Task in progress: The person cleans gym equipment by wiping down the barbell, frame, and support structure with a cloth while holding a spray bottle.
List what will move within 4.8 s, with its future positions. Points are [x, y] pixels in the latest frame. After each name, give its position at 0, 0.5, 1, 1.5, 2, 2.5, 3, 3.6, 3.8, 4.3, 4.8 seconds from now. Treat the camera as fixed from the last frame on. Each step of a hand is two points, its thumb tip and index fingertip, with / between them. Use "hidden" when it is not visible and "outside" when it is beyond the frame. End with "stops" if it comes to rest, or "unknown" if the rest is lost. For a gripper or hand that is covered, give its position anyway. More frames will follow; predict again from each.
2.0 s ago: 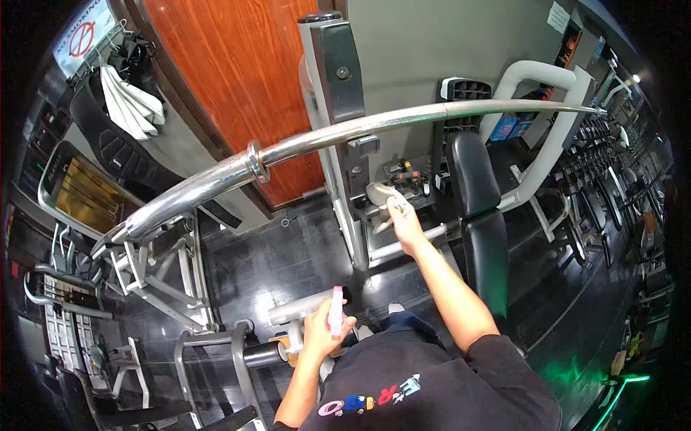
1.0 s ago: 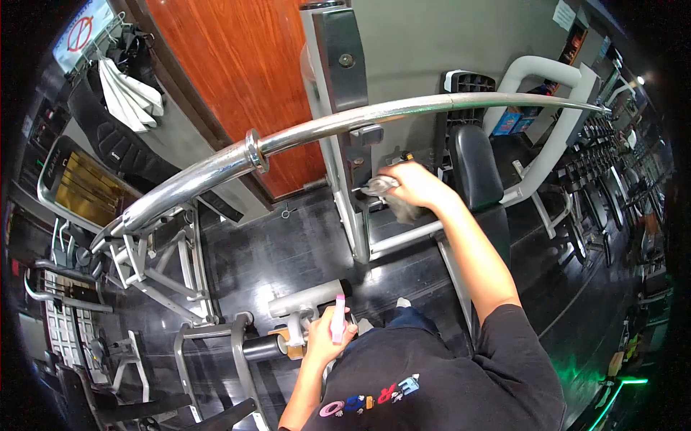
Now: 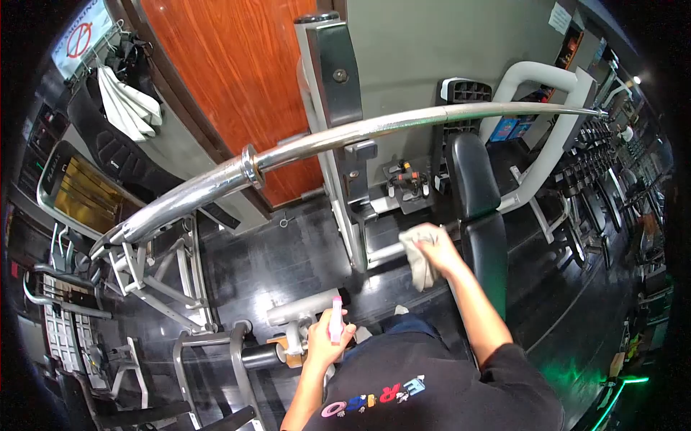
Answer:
beige cleaning cloth: [419, 252] [425, 284] [402, 275] [354, 243] [364, 229] [357, 236] [391, 316] [441, 277] [461, 262] [457, 246] [476, 228]
spray bottle with pink nozzle: [336, 323] [363, 276] [363, 290] [342, 345] [341, 343] [325, 341] [361, 324] [426, 289] [448, 274] [431, 231] [438, 184]
left hand: [355, 325]/[344, 312] [381, 277]/[371, 265] [380, 285]/[370, 282] [364, 340]/[343, 329] [361, 342]/[348, 332] [346, 341]/[335, 330] [381, 330]/[373, 310] [446, 294]/[434, 280] [467, 282]/[457, 267] [452, 223]/[415, 194] [458, 183]/[433, 149]
right hand: [415, 243]/[410, 236] [425, 276]/[422, 273] [408, 258]/[403, 254] [358, 231]/[362, 224] [368, 214]/[365, 213] [374, 225]/[371, 219] [386, 308]/[376, 305] [445, 274]/[432, 264] [468, 260]/[449, 252] [463, 242]/[444, 233] [482, 227]/[470, 216]

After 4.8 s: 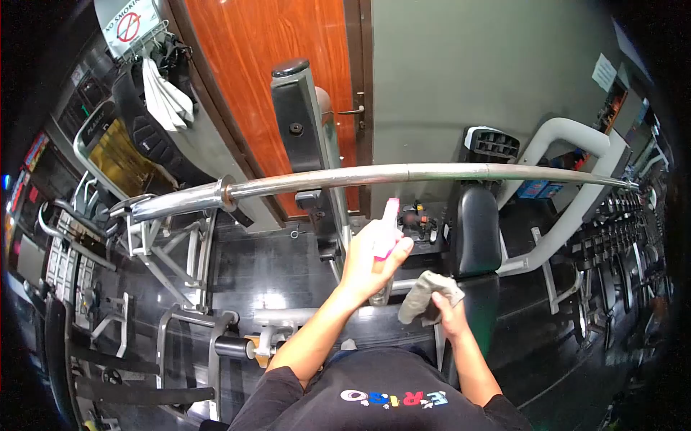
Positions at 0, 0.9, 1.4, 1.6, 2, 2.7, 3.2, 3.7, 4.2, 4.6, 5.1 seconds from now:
beige cleaning cloth: [428, 293] [385, 175] [310, 185] [248, 188] [342, 171] [513, 175] [348, 178] [505, 140] [393, 204] [461, 275] [470, 273]
spray bottle with pink nozzle: [384, 242] [297, 293] [299, 295] [307, 295] [303, 301] [310, 309] [310, 308] [301, 309] [323, 297] [363, 259] [425, 242]
left hand: [405, 246]/[390, 207] [308, 297]/[311, 282] [310, 305]/[314, 288] [317, 305]/[321, 291] [316, 312]/[319, 298] [322, 321]/[325, 302] [326, 320]/[328, 303] [316, 317]/[317, 305] [340, 302]/[339, 288] [387, 263]/[369, 229] [449, 248]/[434, 237]
right hand: [433, 294]/[427, 279] [376, 205]/[368, 199] [309, 186]/[296, 162] [261, 186]/[245, 170] [362, 179]/[345, 159] [506, 172]/[514, 157] [350, 198]/[340, 179] [504, 143]/[508, 128] [383, 229]/[378, 212] [461, 280]/[457, 271] [470, 278]/[470, 265]

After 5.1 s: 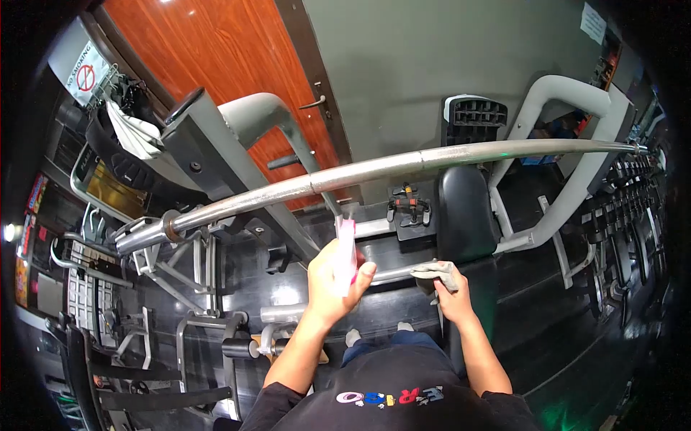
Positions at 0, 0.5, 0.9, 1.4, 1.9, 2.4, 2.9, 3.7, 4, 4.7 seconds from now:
beige cleaning cloth: [434, 276] [458, 256] [465, 225] [404, 166] [360, 239] [350, 205] [441, 225] [474, 183] [480, 259] [531, 240]
spray bottle with pink nozzle: [345, 259] [358, 283] [351, 317] [305, 319] [288, 317] [274, 320] [268, 319] [263, 315] [282, 292] [413, 232]
left hand: [375, 265]/[360, 251] [383, 285]/[369, 270] [371, 319]/[362, 306] [323, 327]/[316, 309] [303, 326]/[302, 312] [288, 328]/[289, 314] [279, 327]/[282, 311] [276, 324]/[279, 309] [298, 308]/[296, 262] [438, 241]/[420, 193]
right hand: [435, 281]/[434, 266] [468, 248]/[456, 241] [486, 219]/[479, 203] [364, 177]/[375, 155] [366, 232]/[368, 218] [341, 204]/[354, 192] [471, 232]/[484, 211] [493, 194]/[498, 178] [507, 257]/[509, 243] [543, 235]/[540, 224]

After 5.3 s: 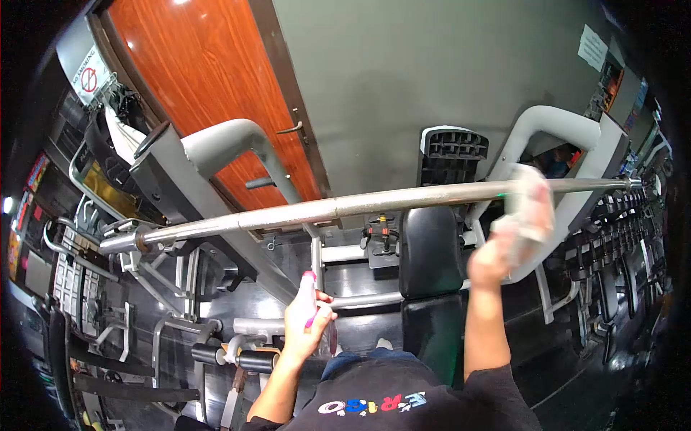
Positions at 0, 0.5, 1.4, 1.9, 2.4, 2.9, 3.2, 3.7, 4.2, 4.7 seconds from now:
beige cleaning cloth: [527, 207] [428, 201] [285, 212] [465, 272] [267, 249] [358, 287] [343, 304] [329, 325] [363, 310] [434, 300]
spray bottle with pink nozzle: [311, 304] [320, 328] [270, 326] [258, 321] [255, 324] [260, 319] [270, 308] [295, 321] [320, 315] [365, 296]
left hand: [329, 310]/[313, 278] [336, 336]/[326, 306] [282, 337]/[281, 325] [269, 334]/[269, 319] [266, 337]/[265, 323] [270, 332]/[274, 319] [281, 324]/[289, 292] [307, 340]/[312, 320] [332, 340]/[338, 309] [383, 317]/[374, 262]
right hand: [493, 218]/[525, 192] [407, 222]/[412, 192] [269, 248]/[261, 245] [487, 270]/[493, 254] [268, 257]/[268, 245] [362, 286]/[360, 273] [343, 307]/[342, 293] [320, 322]/[322, 310] [360, 329]/[368, 305] [431, 308]/[424, 285]

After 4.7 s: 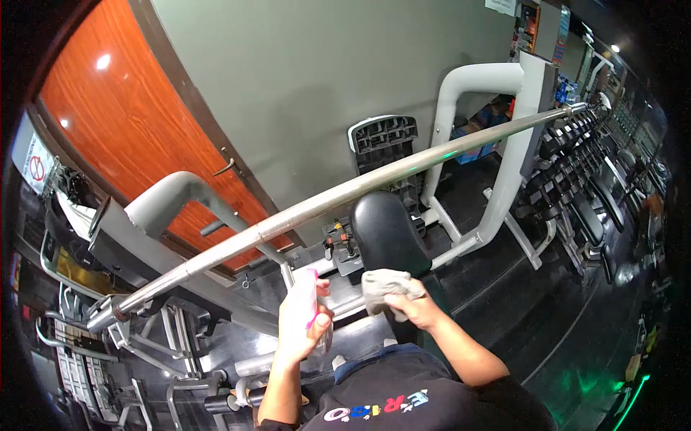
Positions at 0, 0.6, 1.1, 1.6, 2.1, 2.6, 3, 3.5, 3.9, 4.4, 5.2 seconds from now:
beige cleaning cloth: [388, 289] [413, 281] [448, 173] [288, 290] [383, 217] [350, 245] [226, 243] [183, 268] [331, 223] [428, 288] [425, 277]
spray bottle with pink nozzle: [311, 305] [343, 262] [297, 321] [297, 348] [279, 347] [258, 356] [260, 353] [282, 351] [266, 344] [311, 280] [381, 247]
left hand: [328, 321]/[314, 271] [371, 268]/[338, 223] [313, 324]/[306, 304] [310, 361]/[306, 349] [291, 363]/[289, 350] [267, 371]/[266, 358] [268, 368]/[269, 356] [291, 368]/[294, 355] [278, 355]/[279, 340] [327, 293]/[317, 245] [412, 253]/[381, 231]
right hand: [386, 298]/[374, 278] [415, 286]/[407, 272] [439, 181]/[455, 157] [290, 297]/[277, 280] [401, 217]/[393, 204] [366, 249]/[372, 222] [215, 265]/[205, 251] [193, 274]/[180, 276] [342, 243]/[328, 232] [436, 282]/[429, 273] [429, 278]/[426, 268]

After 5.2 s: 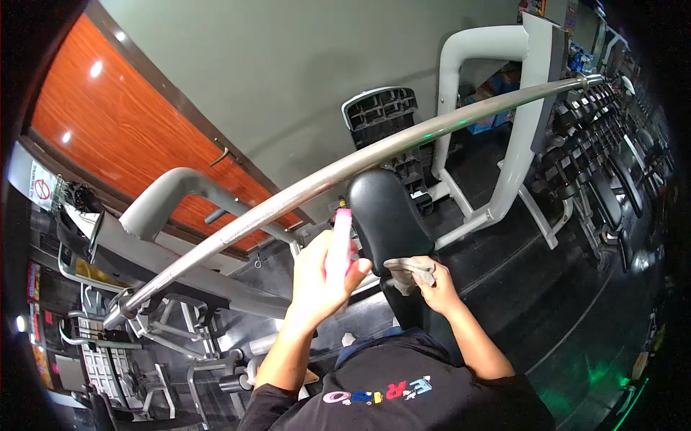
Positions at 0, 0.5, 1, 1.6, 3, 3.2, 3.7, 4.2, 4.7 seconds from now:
beige cleaning cloth: [408, 273] [440, 240] [413, 133] [458, 139] [311, 262] [399, 227] [312, 254] [424, 257] [453, 267]
spray bottle with pink nozzle: [340, 251] [338, 272] [307, 312] [311, 322] [282, 327] [280, 330] [292, 326] [304, 273] [352, 235]
left hand: [370, 260]/[345, 230] [364, 284]/[351, 263] [331, 320]/[315, 294] [332, 334]/[326, 319] [297, 333]/[295, 310] [293, 335]/[290, 309] [306, 336]/[305, 309] [330, 286]/[312, 238] [377, 241]/[368, 231]
right hand: [412, 274]/[410, 262] [462, 235]/[453, 224] [393, 160]/[402, 133] [485, 143]/[488, 121] [325, 253]/[313, 236] [415, 214]/[410, 204] [322, 234]/[314, 228] [436, 254]/[434, 246] [462, 262]/[460, 254]

